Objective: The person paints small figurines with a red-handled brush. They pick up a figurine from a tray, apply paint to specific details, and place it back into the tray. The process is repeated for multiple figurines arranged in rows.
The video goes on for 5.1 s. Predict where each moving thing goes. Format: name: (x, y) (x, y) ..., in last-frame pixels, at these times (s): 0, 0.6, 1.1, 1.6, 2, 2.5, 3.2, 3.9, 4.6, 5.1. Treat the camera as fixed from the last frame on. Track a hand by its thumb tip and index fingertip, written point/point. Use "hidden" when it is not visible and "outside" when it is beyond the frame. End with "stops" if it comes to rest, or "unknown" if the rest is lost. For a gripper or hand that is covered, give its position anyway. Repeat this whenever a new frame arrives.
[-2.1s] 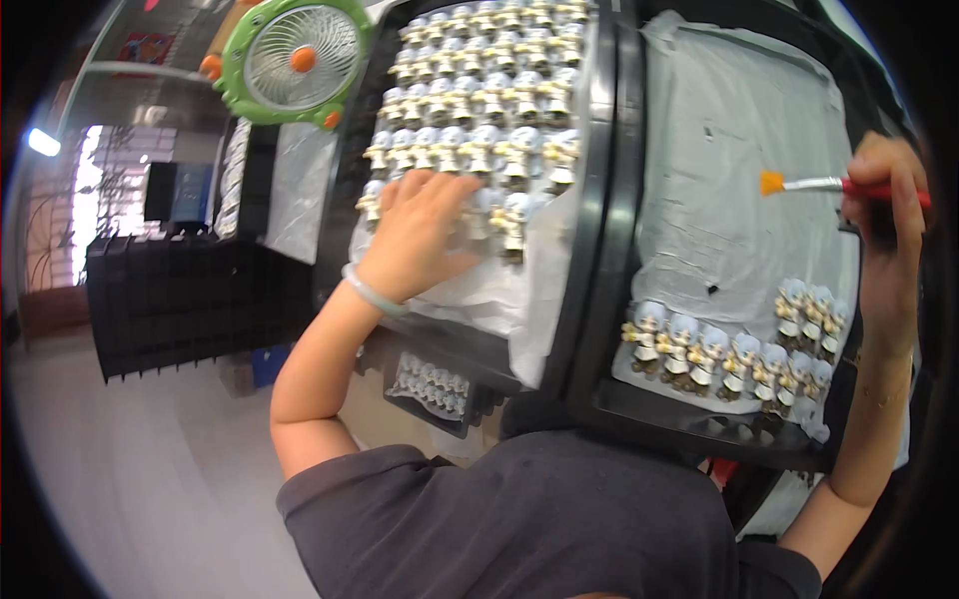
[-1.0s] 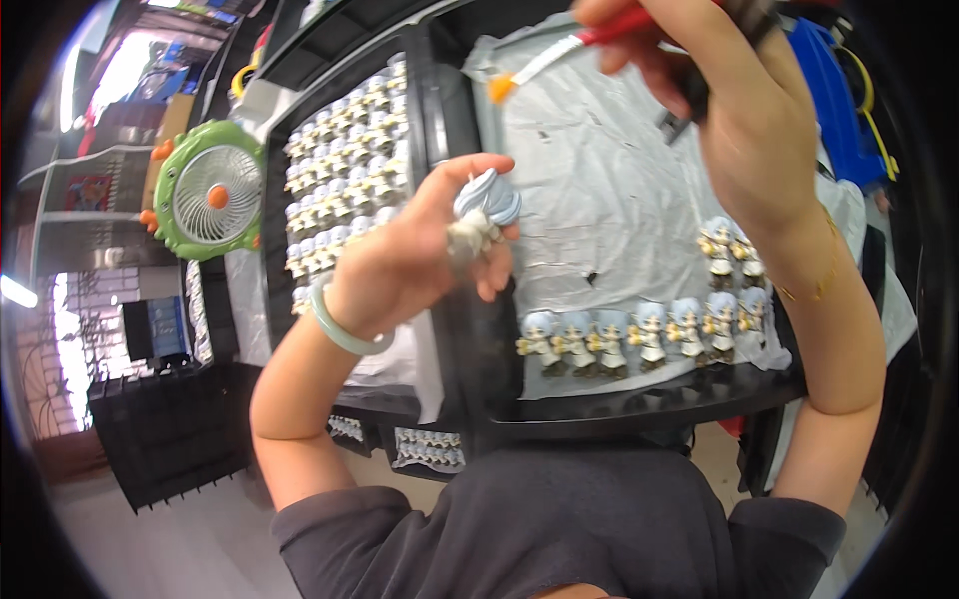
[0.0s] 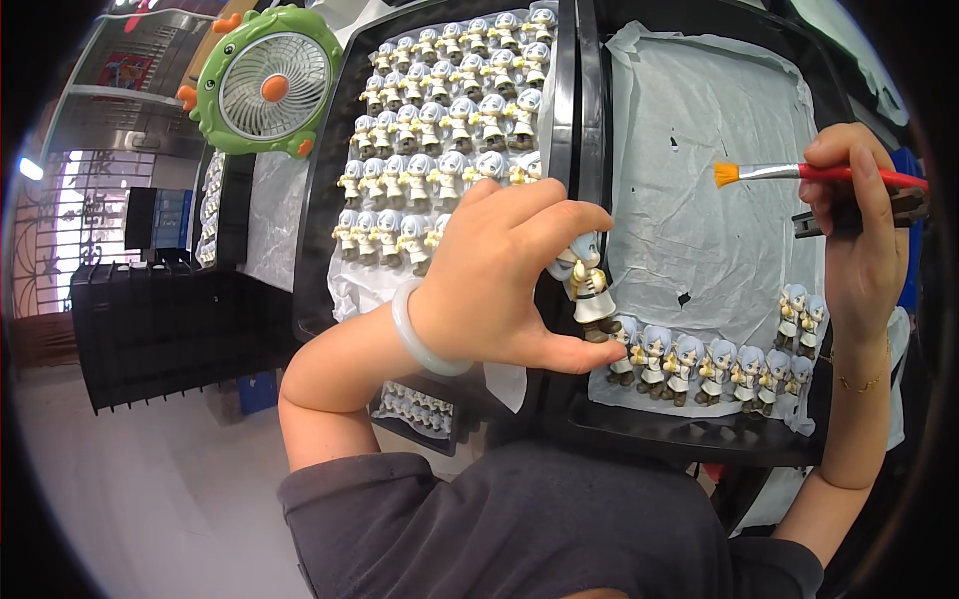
red-handled paintbrush: (812, 172) (807, 172) (811, 161) (836, 124) (807, 110) (868, 150) (810, 164) (808, 170) (803, 166) (809, 135)
small black snips: (832, 217) (832, 215) (819, 216) (873, 184) (858, 206) (885, 238) (845, 207) (837, 212) (818, 219) (841, 201)
blue-haired figurine: (587, 285) (591, 280) (333, 290) (343, 290) stops
blue-haired figurine: (793, 314) (793, 314) (793, 314) (793, 314) (791, 316) (708, 221) (614, 288) (607, 297) (365, 217) (359, 293)
left hand: (594, 338)/(601, 225) (588, 335)/(591, 217) (331, 308)/(329, 253) (334, 306)/(346, 257) (777, 322)/(786, 283) (716, 201)/(717, 169) (601, 349)/(651, 230) (598, 351)/(622, 238) (374, 277)/(382, 177) (367, 307)/(375, 245)
right hand: (864, 152)/(818, 152) (861, 153)/(806, 150) (865, 140)/(827, 161) (897, 152)/(856, 118) unknown

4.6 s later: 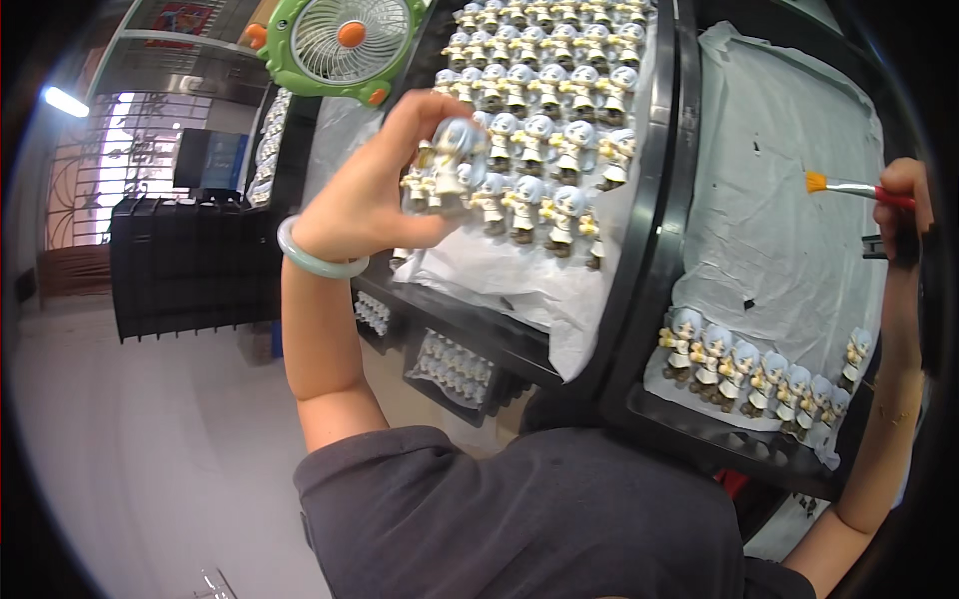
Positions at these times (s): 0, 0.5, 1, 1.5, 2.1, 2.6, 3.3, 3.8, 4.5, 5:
red-handled paintbrush: (874, 192) (880, 165) hidden hidden (888, 189) (879, 188) (880, 181) (872, 179) hidden hidden
small black snips: (881, 246) (901, 234) (920, 244) hidden (908, 236) (897, 234) (891, 232) (878, 238) hidden hidden
blue-haired figurine: (451, 165) (421, 246) stops
blue-haired figurine: (856, 356) (856, 356) (833, 303) (767, 204) (686, 253) (681, 262) (625, 168) (441, 254) hidden hidden
left hand: (451, 227)/(473, 128) (432, 260)/(451, 198) (859, 351)/(864, 337) (742, 236)/(771, 159) (659, 292)/(725, 201) (666, 318)/(697, 203) (626, 237)/(648, 114) (430, 284)/(454, 224) (675, 328)/(677, 315) (660, 329)/(692, 301)

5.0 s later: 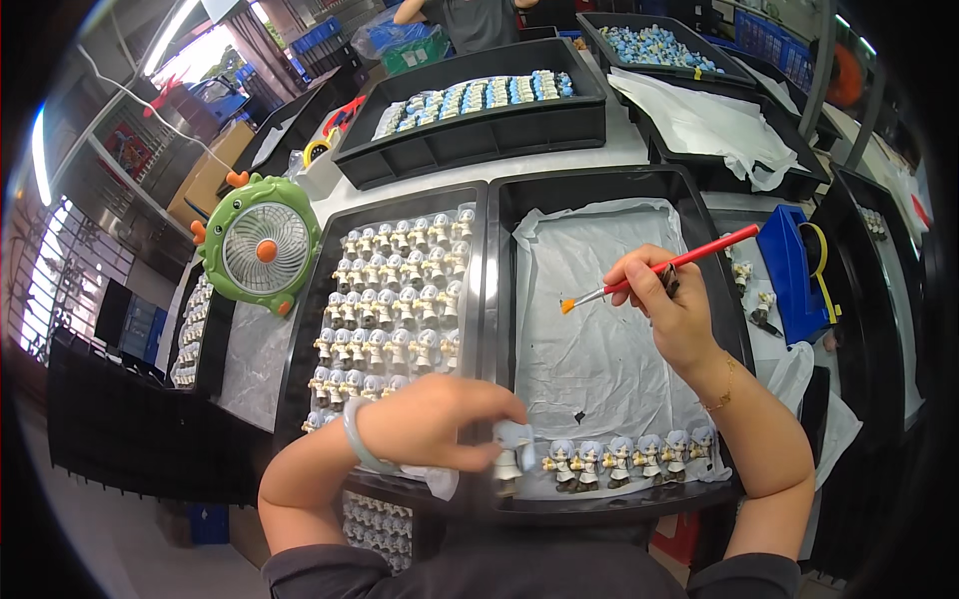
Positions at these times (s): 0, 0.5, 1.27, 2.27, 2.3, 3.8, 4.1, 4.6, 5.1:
red-handled paintbrush: (659, 270) (649, 261) (640, 267) (642, 308) (644, 303) (636, 312) (637, 312) (630, 304) (636, 299)
small black snips: (667, 280) (659, 284) (649, 289) (635, 340) (636, 336) (648, 330) (645, 331) (640, 332) (636, 334)
blue-haired figurine: (511, 455) (471, 407) (480, 408) (501, 418) (500, 415) (470, 403) (477, 409) (476, 414) (480, 393)
left hand: (489, 451)/(506, 427) (459, 452)/(491, 371) (483, 453)/(491, 369) (499, 456)/(500, 374) (501, 456)/(503, 373) (491, 440)/(475, 372) (498, 451)/(480, 387) (500, 454)/(480, 391) (502, 432)/(475, 353)
right hand: (625, 265)/(607, 287) (631, 253)/(614, 278) (621, 260)/(606, 284) (629, 292)/(621, 318) (630, 289)/(623, 315) (609, 312)/(596, 334) (601, 318)/(591, 339) (595, 312)/(584, 329) (617, 290)/(603, 314)

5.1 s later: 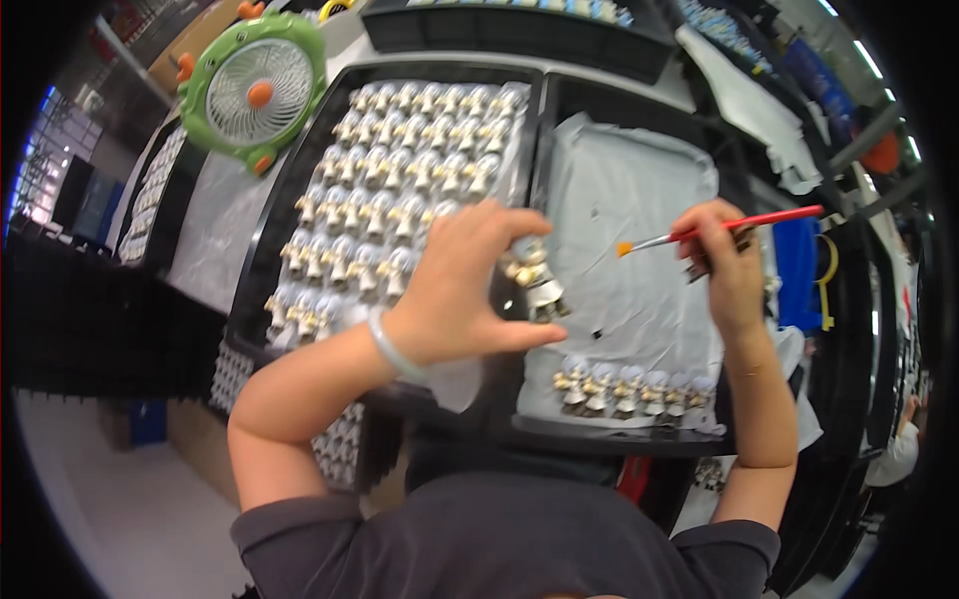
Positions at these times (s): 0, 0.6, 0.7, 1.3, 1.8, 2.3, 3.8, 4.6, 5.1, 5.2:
red-handled paintbrush: (716, 228) (699, 240) (702, 241) (689, 241) (687, 236) (679, 212) (697, 229) (693, 225) (705, 214) (707, 201)
small black snips: (707, 261) (701, 263) (701, 265) (697, 263) (701, 261) (706, 255) (715, 250) (709, 254) (720, 253) (726, 239)
blue-haired figurine: (535, 279) (542, 294) (542, 295) (482, 222) (346, 332) hidden hidden hidden hidden hidden
blue-haired figurine: (572, 383) (572, 383) (572, 383) (572, 383) (572, 383) (572, 383) (557, 277) (408, 240) (408, 333) hidden
left hand: (547, 331)/(542, 231) (546, 343)/(553, 242) (543, 341)/(551, 240) (482, 290)/(482, 187) (336, 361)/(359, 302) (575, 367)/(588, 348) (533, 317)/(564, 234) (396, 292)/(420, 203) (414, 356)/(457, 305) (512, 367)/(552, 327)
right hand: (703, 212)/(676, 232) (701, 220)/(671, 242) (703, 221)/(673, 243) (707, 220)/(683, 238) (728, 214)/(702, 222) (707, 185)/(684, 205) (718, 206)/(687, 228) (728, 201)/(698, 212) (732, 193)/(702, 200) (730, 184)/(699, 191)

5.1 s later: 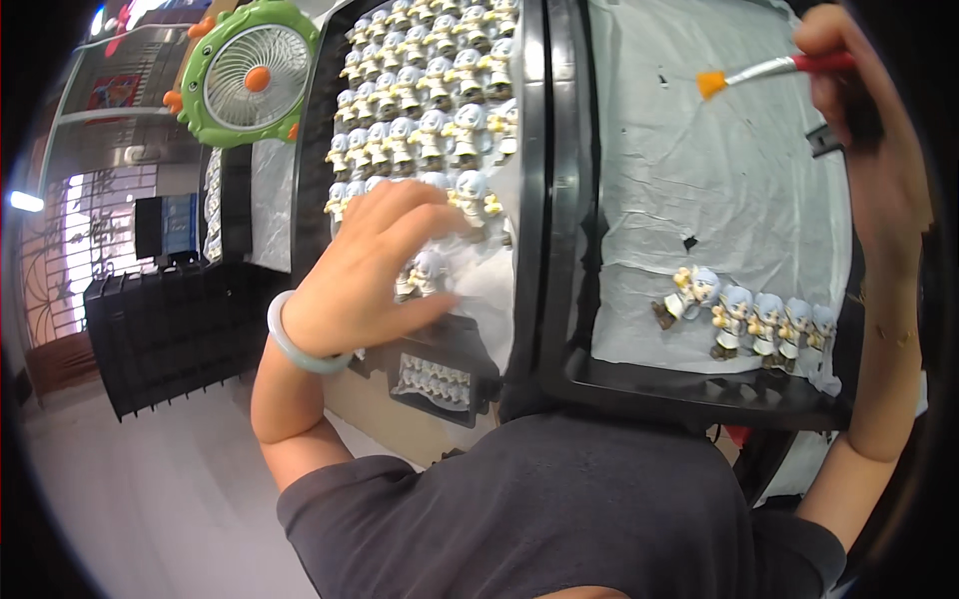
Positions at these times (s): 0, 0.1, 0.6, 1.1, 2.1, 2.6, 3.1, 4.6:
red-handled paintbrush: (802, 63) (800, 43) hidden (819, 87) (796, 93) (790, 90) (721, 54) (811, 82)
small black snips: (839, 132) (842, 109) (862, 114) (838, 132) (821, 131) (818, 135) (842, 127) (857, 125)
blue-haired figurine: (686, 295) (686, 295) (690, 268) (492, 192) (548, 210) (453, 199) (447, 291) (447, 291)
blue-haired figurine: (730, 320) (730, 320) (730, 320) (730, 320) (730, 320) (730, 320) (730, 320) (602, 224)
left hand: (443, 299)/(475, 233) (560, 303)/(604, 247) (686, 272)/(716, 225) (482, 303)/(508, 95) (538, 266)/(548, 145) (453, 243)/(452, 139) (498, 306)/(549, 237) (568, 275)/(618, 159)

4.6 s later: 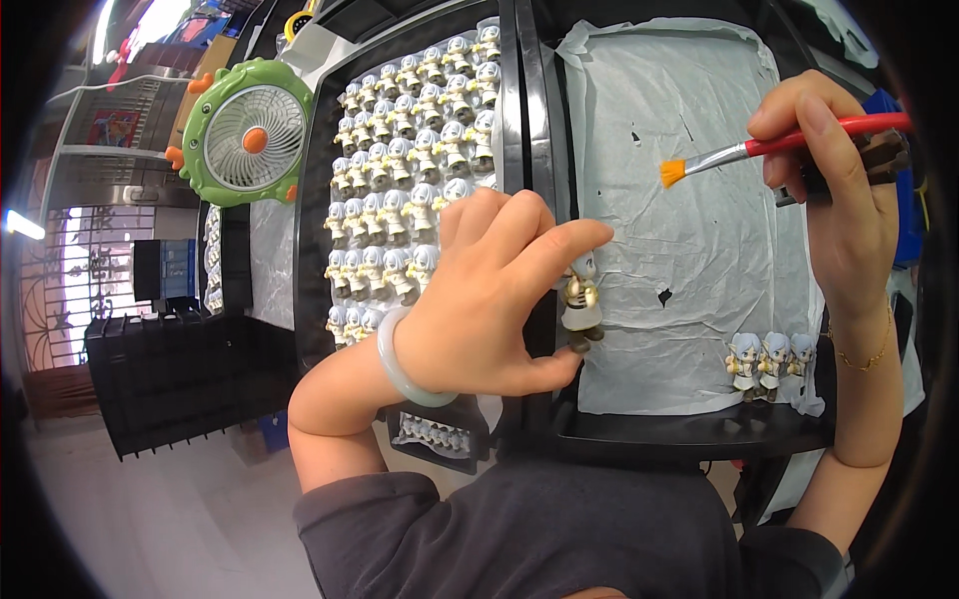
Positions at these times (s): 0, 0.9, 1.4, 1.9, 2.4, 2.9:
red-handled paintbrush: (772, 145) (762, 150) (756, 149) (750, 148) (723, 159) (730, 152)
small black snips: (817, 180) (798, 186) (794, 184) (789, 183) (751, 189) (745, 192)
blue-haired figurine: (581, 299) (590, 306) (589, 303) (541, 261) (495, 352) (491, 358)
left hand: (554, 344)/(594, 240) (562, 345)/(600, 249) (566, 354)/(594, 242) (493, 301)/(570, 215) (477, 374)/(500, 320) (505, 428)/(463, 404)

